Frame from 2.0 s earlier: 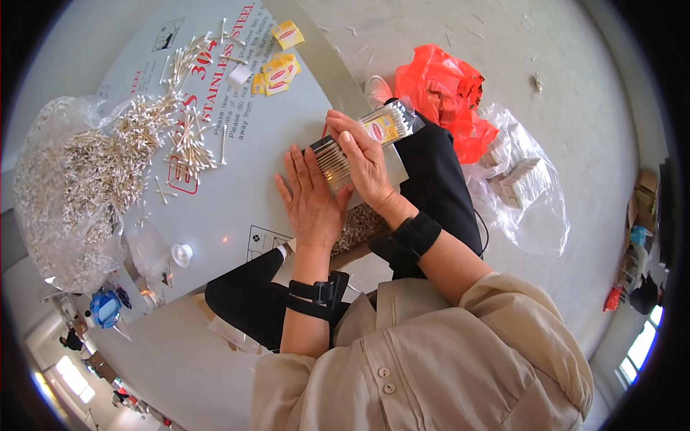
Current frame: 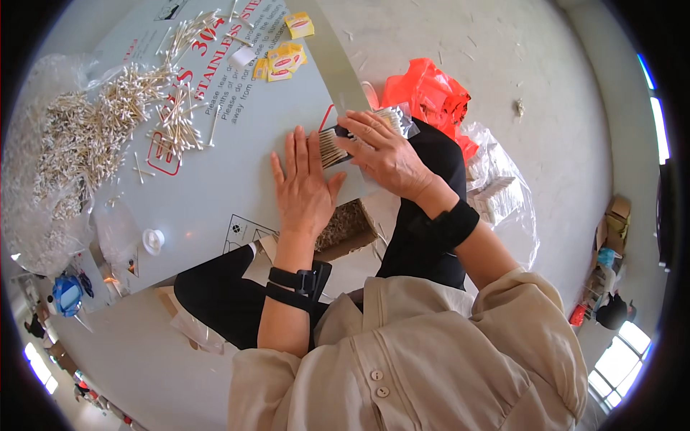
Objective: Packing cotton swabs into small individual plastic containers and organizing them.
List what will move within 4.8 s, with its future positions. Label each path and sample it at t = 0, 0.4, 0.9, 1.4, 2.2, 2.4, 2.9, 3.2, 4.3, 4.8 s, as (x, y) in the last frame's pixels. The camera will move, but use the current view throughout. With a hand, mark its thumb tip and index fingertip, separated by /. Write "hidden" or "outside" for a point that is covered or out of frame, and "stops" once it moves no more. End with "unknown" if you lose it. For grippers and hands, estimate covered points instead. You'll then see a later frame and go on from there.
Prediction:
bunch of aligned cotton swabs: (332, 147) (330, 147) (333, 146) (333, 146) (333, 147) (333, 146) (345, 141) (353, 138) hidden hidden
right hand: (353, 166)/(340, 142) (353, 184)/(341, 157) (354, 164)/(348, 154) (349, 148)/(354, 148) (350, 140)/(349, 141) (356, 128)/(357, 120) (370, 135)/(357, 109) unknown

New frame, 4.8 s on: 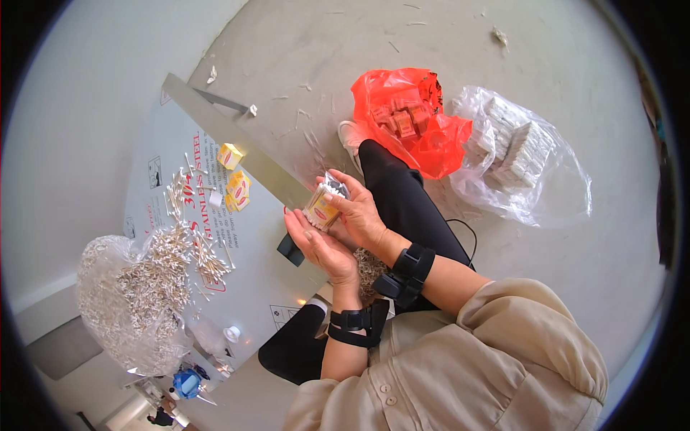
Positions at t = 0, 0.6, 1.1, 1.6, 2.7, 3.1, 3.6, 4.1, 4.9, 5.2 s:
small clear swab pouch with yellow label: (325, 204) (332, 196) (337, 195) (338, 195) (350, 176) (338, 230) (314, 297) (300, 296) stops
left hand: (307, 234)/(286, 213) (300, 223)/(289, 203) (280, 219)/(290, 211) (285, 231)/(297, 221) (285, 219)/(297, 205) (328, 247)/(310, 223) (317, 273)/(312, 267) (309, 255)/(308, 248) (318, 249)/(314, 244) (321, 246)/(318, 243)
right hand: (325, 195)/(327, 172) (318, 199)/(320, 178) (323, 182)/(322, 173) (323, 184)/(320, 175) (335, 162)/(337, 151) (328, 195)/(323, 198) (315, 242)/(313, 250) (317, 254)/(317, 248) (323, 254)/(314, 247) (324, 253)/(315, 248)

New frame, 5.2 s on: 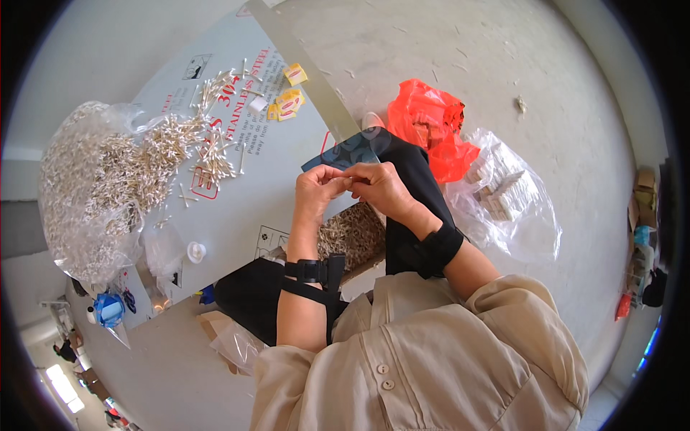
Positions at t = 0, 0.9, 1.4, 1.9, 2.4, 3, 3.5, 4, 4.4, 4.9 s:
small clear swab pouch with yellow label: (348, 183) (340, 182) (340, 179) (337, 170) (338, 162) (342, 166) (343, 170) (331, 185) (327, 197) (333, 190)
left hand: (348, 178)/(345, 177) (336, 175)/(335, 167) (337, 170)/(338, 166) (339, 179)/(335, 164) (339, 171)/(337, 161) (335, 173)/(335, 167) (332, 166)/(332, 159) (344, 191)/(336, 165) (342, 197)/(339, 174) (351, 198)/(349, 183)
right hand: (349, 184)/(342, 178) (346, 188)/(340, 171) (347, 185)/(343, 169) (349, 177)/(350, 170) (354, 174)/(350, 167) (354, 174)/(351, 162) (350, 163)/(353, 158) (346, 191)/(353, 185) (345, 202)/(352, 194) (341, 210)/(340, 166)

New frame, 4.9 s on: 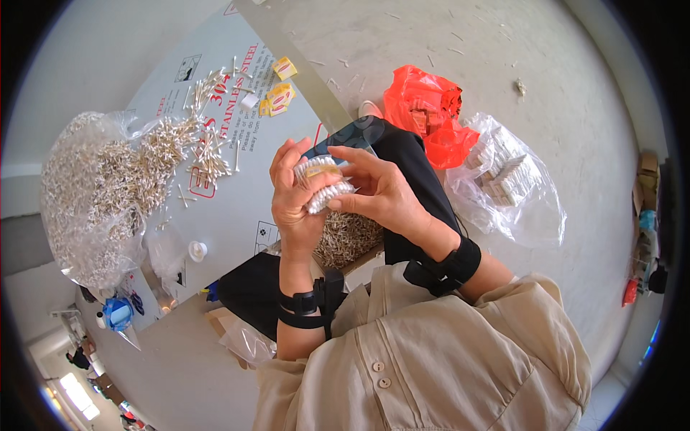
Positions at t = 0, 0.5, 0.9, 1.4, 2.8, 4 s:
small clear swab pouch with yellow label: (323, 183) (330, 182) (351, 200) (352, 220) (340, 211) (333, 190)
left hand: (343, 190)/(339, 175) (342, 198)/(317, 157) (374, 214)/(354, 188) (384, 227)/(368, 201) (362, 220)/(346, 190) (330, 185)/(331, 182)
right hand: (332, 203)/(330, 158) (342, 212)/(336, 148) (344, 215)/(337, 172) (348, 223)/(339, 200) (343, 236)/(337, 221) (336, 183)/(331, 183)

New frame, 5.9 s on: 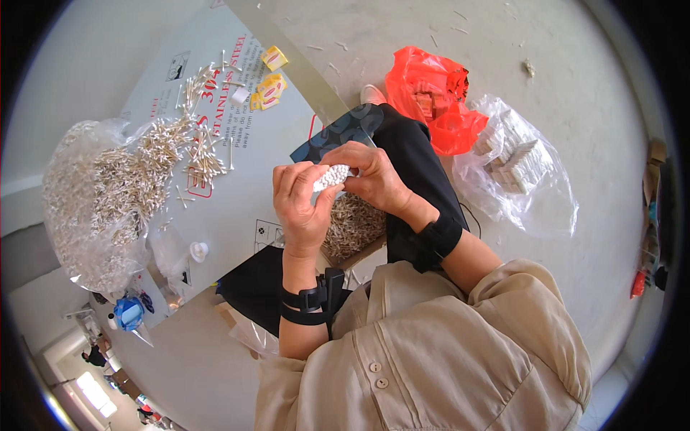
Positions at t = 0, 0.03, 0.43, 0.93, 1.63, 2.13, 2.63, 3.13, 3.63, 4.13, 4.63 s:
small clear swab pouch with yellow label: (332, 178) (331, 179) (335, 202) (347, 261) (357, 311) (366, 283) (356, 285) (334, 258) (335, 260) (341, 224) (333, 214)
left hand: (337, 183)/(324, 169) (338, 185)/(325, 170) (347, 207)/(331, 194) (366, 267)/(351, 253) (381, 316)/(365, 312) (361, 288)/(348, 280) (346, 296)/(353, 300) (340, 296)/(316, 265) (341, 279)/(324, 254) (335, 252)/(323, 222) (321, 221)/(324, 205)
right hand: (335, 184)/(325, 166) (335, 186)/(325, 167) (337, 205)/(330, 189) (352, 258)/(342, 243) (350, 294)/(336, 284) (355, 272)/(341, 252) (356, 268)/(340, 239) (350, 279)/(341, 260) (349, 273)/(350, 257) (349, 223)/(341, 195) (337, 209)/(325, 202)

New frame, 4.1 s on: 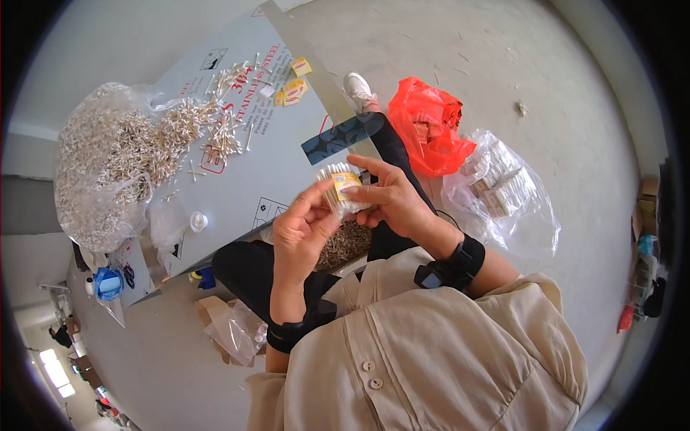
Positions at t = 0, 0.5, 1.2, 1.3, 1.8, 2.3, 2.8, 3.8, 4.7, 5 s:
small clear swab pouch with yellow label: (342, 189) (334, 190) (329, 178) (327, 178) (329, 175) (329, 167) (337, 168) (334, 164) stops
left hand: (334, 209)/(328, 182) (323, 192)/(327, 181) (317, 177)/(321, 175) (316, 177)/(319, 176) (318, 177)/(324, 173) (327, 165)/(321, 163) (340, 165)/(328, 163) (322, 169)/(318, 167) stops
right hand: (348, 187)/(343, 172) (338, 183)/(328, 181) (330, 172)/(330, 171) (329, 173)/(333, 172) (326, 176)/(338, 167) (335, 164)/(332, 161) (345, 165)/(353, 169) (349, 155)/(348, 151) (341, 162)/(344, 157) (341, 167)/(345, 161)

